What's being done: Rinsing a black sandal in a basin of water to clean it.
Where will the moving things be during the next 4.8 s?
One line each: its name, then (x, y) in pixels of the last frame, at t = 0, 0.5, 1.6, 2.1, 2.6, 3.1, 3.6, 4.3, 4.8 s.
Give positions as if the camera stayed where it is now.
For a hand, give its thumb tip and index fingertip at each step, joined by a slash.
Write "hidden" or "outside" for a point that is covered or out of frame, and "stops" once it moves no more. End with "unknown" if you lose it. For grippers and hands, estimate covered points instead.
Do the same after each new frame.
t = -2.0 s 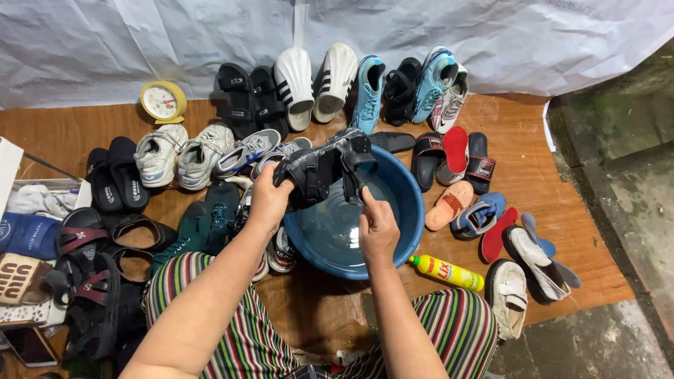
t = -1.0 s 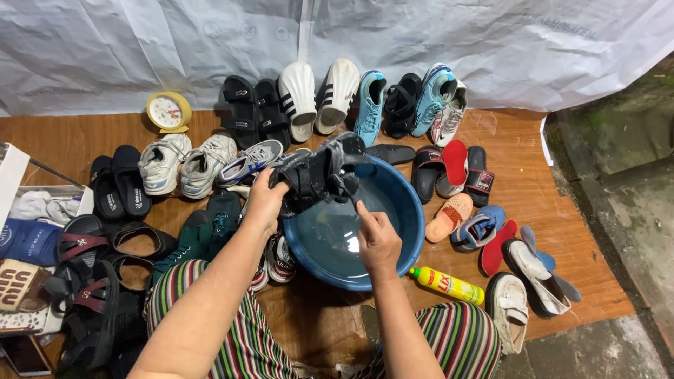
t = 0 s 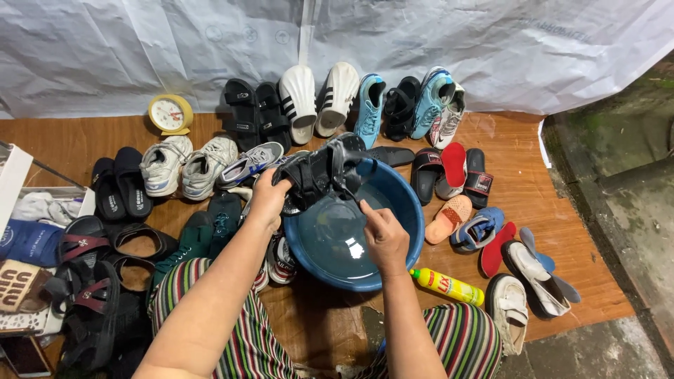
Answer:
black strap sandal: (320, 172) (327, 173) (332, 185) (333, 168) (347, 161) (343, 152) (335, 150) (323, 144) (335, 164)
dark toothbrush: (351, 194) (359, 186) (352, 197) (357, 195) (362, 208) (361, 201) (354, 203) (343, 208) (351, 205)
left hand: (293, 177)/(286, 170) (300, 179)/(292, 174) (311, 183)/(303, 177) (304, 178)/(304, 176) (337, 191)/(323, 179) (338, 184)/(320, 172) (331, 187)/(313, 172) (325, 185)/(304, 171) (331, 204)/(318, 181)
right hand: (371, 222)/(360, 201) (371, 217)/(363, 194) (369, 220)/(365, 204) (370, 229)/(362, 205) (369, 237)/(364, 211) (367, 236)/(365, 208) (365, 237)/(360, 214) (354, 246)/(348, 221) (358, 233)/(354, 208)

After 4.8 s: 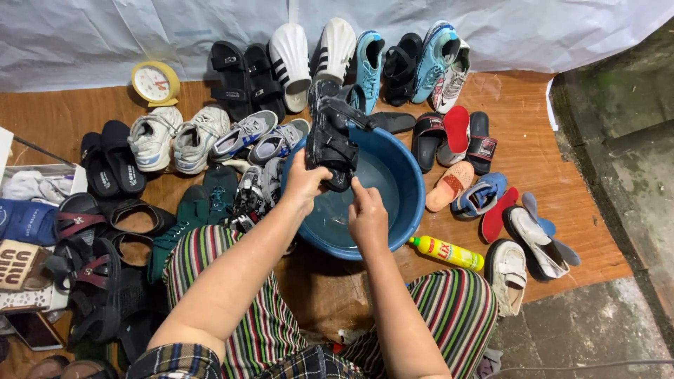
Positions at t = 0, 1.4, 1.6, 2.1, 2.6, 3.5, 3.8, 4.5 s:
black strap sandal: (333, 134) (338, 135) (340, 134) (332, 136) (339, 149) (345, 156) (340, 151) (336, 152)
dark toothbrush: (351, 175) (355, 174) (342, 177) (368, 165) (360, 172) (369, 168) (376, 168) (390, 159)
left hand: (331, 175)/(315, 152) (334, 177)/(325, 153) (333, 176)/(327, 152) (311, 160)/(311, 140) (306, 156)/(307, 136) (318, 164)/(318, 146) (309, 159)/(308, 140) (298, 153)/(305, 136)
right hand: (359, 204)/(354, 179) (361, 204)/(357, 178) (353, 205)/(344, 182) (389, 204)/(377, 179) (371, 200)/(363, 183) (369, 195)/(365, 183) (377, 197)/(374, 177) (396, 192)/(395, 170)

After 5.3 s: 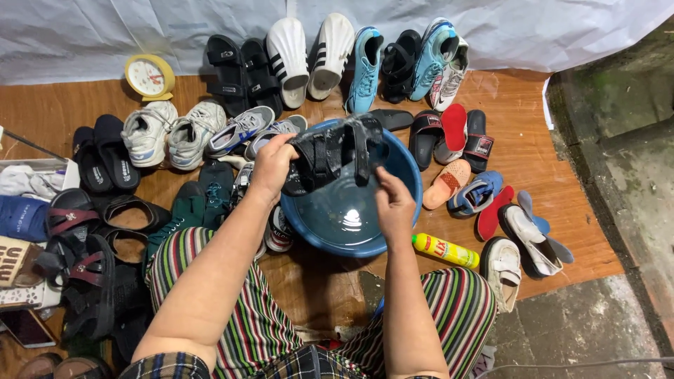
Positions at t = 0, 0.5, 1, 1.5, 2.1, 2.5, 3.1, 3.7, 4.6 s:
black strap sandal: (332, 152) (325, 150) (335, 155) (331, 146) (344, 159) (345, 162) (338, 155) (336, 157) (299, 128)
dark toothbrush: (376, 160) (363, 168) (382, 159) (383, 170) (391, 156) (391, 156) (371, 160) (368, 159) (324, 175)
left hand: (297, 155)/(301, 137) (292, 152)/(296, 138) (313, 164)/(311, 149) (305, 164)/(303, 139) (316, 173)/(324, 145) (318, 175)/(326, 147) (314, 169)/(321, 142) (308, 169)/(318, 140) (284, 144)/(278, 146)
right hand: (381, 189)/(379, 170) (374, 194)/(370, 176) (387, 189)/(384, 168) (394, 198)/(388, 179) (395, 189)/(394, 168) (392, 188)/(393, 167) (377, 192)/(375, 171) (372, 192)/(370, 171) (332, 208)/(331, 188)

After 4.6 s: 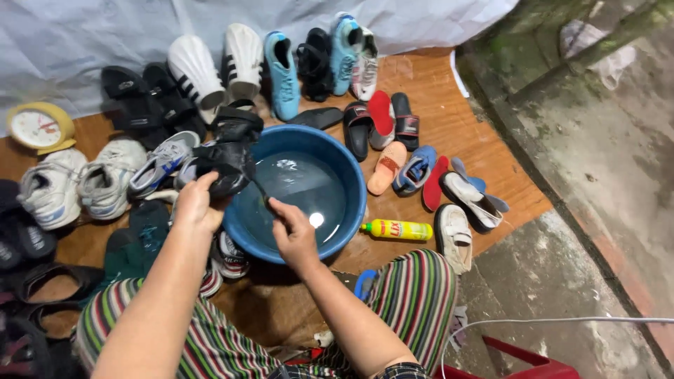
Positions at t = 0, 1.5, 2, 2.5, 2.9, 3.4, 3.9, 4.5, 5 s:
black strap sandal: (230, 147) (290, 179) (294, 184) (280, 192) (279, 181) (284, 182) (283, 177) (279, 176) (277, 176)
dark toothbrush: (260, 189) (346, 158) (328, 122) (275, 137) (296, 164) (296, 170) (303, 165) (288, 182) (291, 176)
left hand: (217, 167)/(212, 170) (253, 197)/(253, 162) (251, 218)/(258, 177) (278, 190)/(269, 167) (273, 185)/(256, 170) (279, 185)/(264, 172) (280, 181)/(261, 172) (274, 182)/(255, 174) (268, 187)/(253, 173)
right hand: (277, 220)/(270, 202) (358, 154)/(350, 149) (321, 163)/(335, 126) (292, 182)/(290, 145) (322, 192)/(307, 176) (323, 197)/(309, 181) (325, 198)/(315, 178) (312, 210)/(296, 192) (311, 205)/(300, 186)

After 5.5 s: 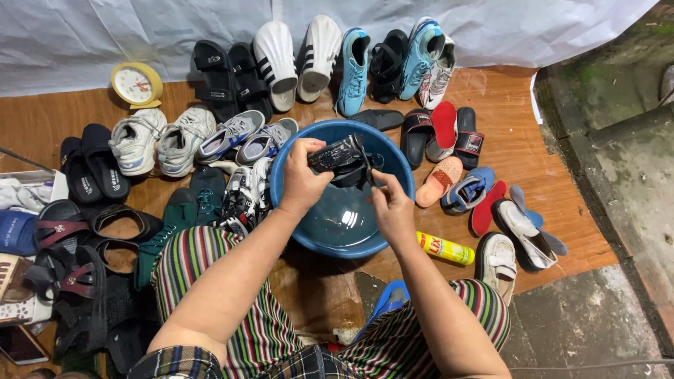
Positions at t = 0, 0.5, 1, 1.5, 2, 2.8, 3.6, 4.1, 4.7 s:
black strap sandal: (341, 160) (334, 152) (346, 161) (326, 144) (344, 146) (339, 139) (339, 140) (332, 136) (333, 143)
dark toothbrush: (366, 160) (382, 147) (345, 170) (390, 147) (352, 177) (365, 170) (366, 166) (401, 157) (389, 156)
left hand: (326, 170)/(319, 151) (321, 158)/(304, 148) (331, 147)/(319, 150) (290, 124)/(289, 141) (316, 137)/(314, 142) (325, 158)/(310, 142) (322, 163)/(307, 148) (304, 147)/(293, 140) (297, 137)/(293, 142)
right hand: (376, 190)/(372, 172) (390, 185)/(389, 164) (356, 200)/(350, 178) (396, 186)/(397, 163) (363, 194)/(356, 175) (367, 194)/(368, 174) (366, 194)/(369, 172) (397, 183)/(405, 160) (398, 184)/(393, 162)

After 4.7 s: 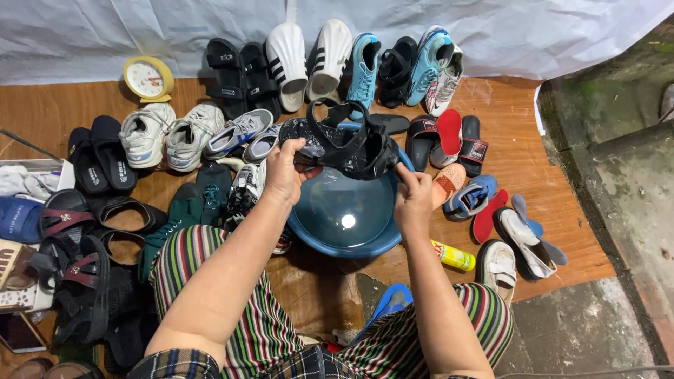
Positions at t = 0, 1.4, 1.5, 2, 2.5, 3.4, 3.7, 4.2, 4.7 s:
dark toothbrush: (394, 158) (395, 161) (398, 159) (379, 171) (397, 157) (384, 177) (384, 176) (382, 172) (397, 151)
left hand: (303, 135)/(298, 141) (299, 131)/(294, 140) (295, 131)/(291, 139) (290, 128)/(286, 136) (289, 128)/(286, 137) (297, 127)/(294, 136) (299, 130)/(295, 141) (297, 127)/(292, 138) (287, 126)/(283, 137)
right hand: (402, 187)/(398, 164) (408, 187)/(399, 167) (411, 187)/(403, 167) (393, 195)/(384, 174) (414, 189)/(407, 167) (404, 190)/(388, 176) (403, 190)/(387, 176) (398, 189)/(384, 173) (418, 189)/(412, 169)

